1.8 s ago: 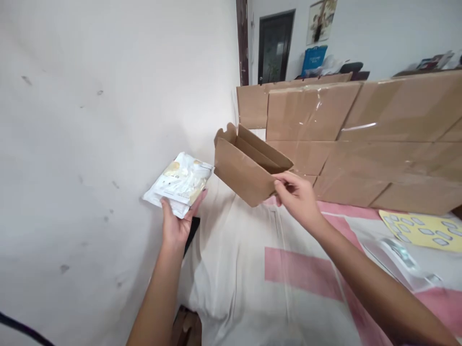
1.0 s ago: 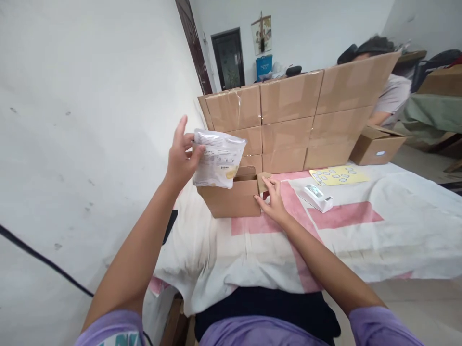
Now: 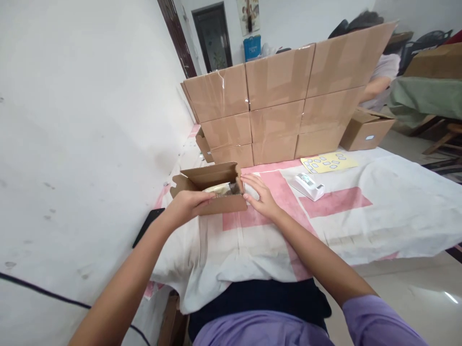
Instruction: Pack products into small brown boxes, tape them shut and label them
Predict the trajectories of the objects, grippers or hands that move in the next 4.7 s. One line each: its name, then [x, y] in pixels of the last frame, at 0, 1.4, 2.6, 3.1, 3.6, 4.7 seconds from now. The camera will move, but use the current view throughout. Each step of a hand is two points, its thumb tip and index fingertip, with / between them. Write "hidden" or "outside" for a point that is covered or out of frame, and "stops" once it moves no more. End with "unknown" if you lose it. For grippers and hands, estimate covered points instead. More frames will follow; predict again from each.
small brown cardboard box: [209, 189] [226, 200] stops
left hand: [209, 201]/[217, 197] [205, 204]/[190, 182] [239, 211]/[232, 188] stops
right hand: [244, 194]/[242, 176] [246, 197]/[239, 193] [321, 175]/[315, 181] [306, 184]/[313, 181] [316, 186]/[325, 188] [316, 192]/[335, 196]

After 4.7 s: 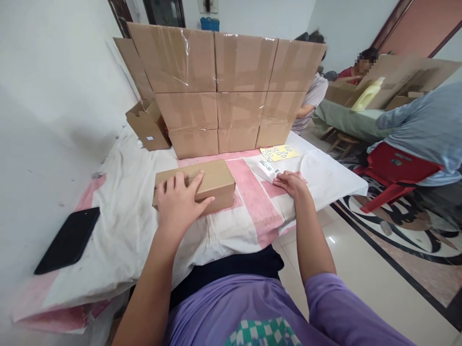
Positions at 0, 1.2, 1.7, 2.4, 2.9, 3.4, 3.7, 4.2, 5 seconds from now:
small brown cardboard box: [197, 187] [200, 190] [201, 188] [199, 189] [200, 188] [199, 189] [200, 190] [207, 189] [204, 167]
strip of clear tape: hidden [268, 184] [220, 177] [212, 179] [211, 178] [214, 176] [212, 173] [208, 177] [208, 177]
left hand: [210, 196]/[200, 174] [191, 196]/[188, 184] [214, 197]/[206, 188] [214, 197]/[206, 188] [214, 197]/[207, 188] [213, 197]/[207, 187] [214, 197]/[206, 187] [198, 198]/[197, 186] [194, 181]/[197, 164]
right hand: [275, 175]/[288, 177] [265, 183]/[270, 185] [216, 178]/[223, 178] [212, 182]/[213, 177] [207, 181]/[209, 182] [209, 185]/[220, 181] [220, 180]/[213, 176] [250, 192]/[242, 199] [274, 160]/[270, 160]

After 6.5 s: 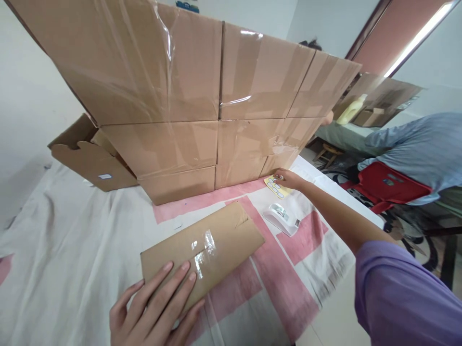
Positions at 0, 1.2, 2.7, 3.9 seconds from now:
right hand: [275, 180]/[274, 178] [275, 179]/[272, 178] [271, 187]/[266, 182] [271, 191]/[268, 187]

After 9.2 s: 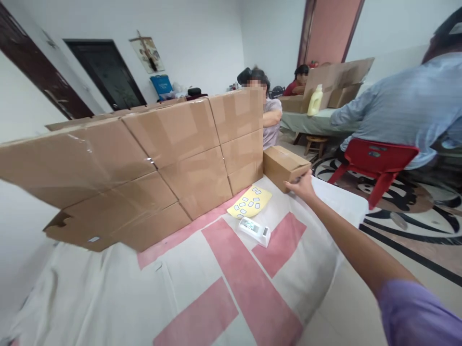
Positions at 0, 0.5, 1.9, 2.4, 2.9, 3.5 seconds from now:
small brown cardboard box: [245, 203] [265, 162] hidden hidden hidden hidden
small brown cardboard box: hidden [57, 241] [73, 223] outside outside outside
green and white drink carton: hidden hidden [53, 251] [74, 270] [108, 299] outside

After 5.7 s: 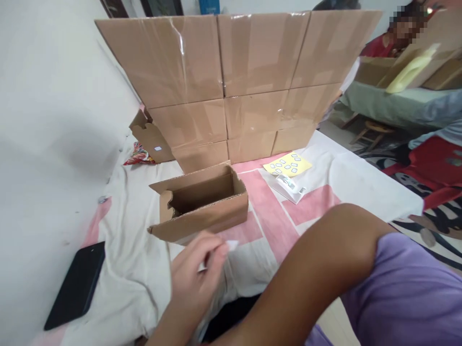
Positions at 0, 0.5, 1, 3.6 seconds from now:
small brown cardboard box: [201, 203] [201, 203] [201, 197] [206, 215]
left hand: [215, 249]/[217, 255] [154, 240]/[155, 235] [172, 212]/[151, 191] [191, 220]/[189, 201]

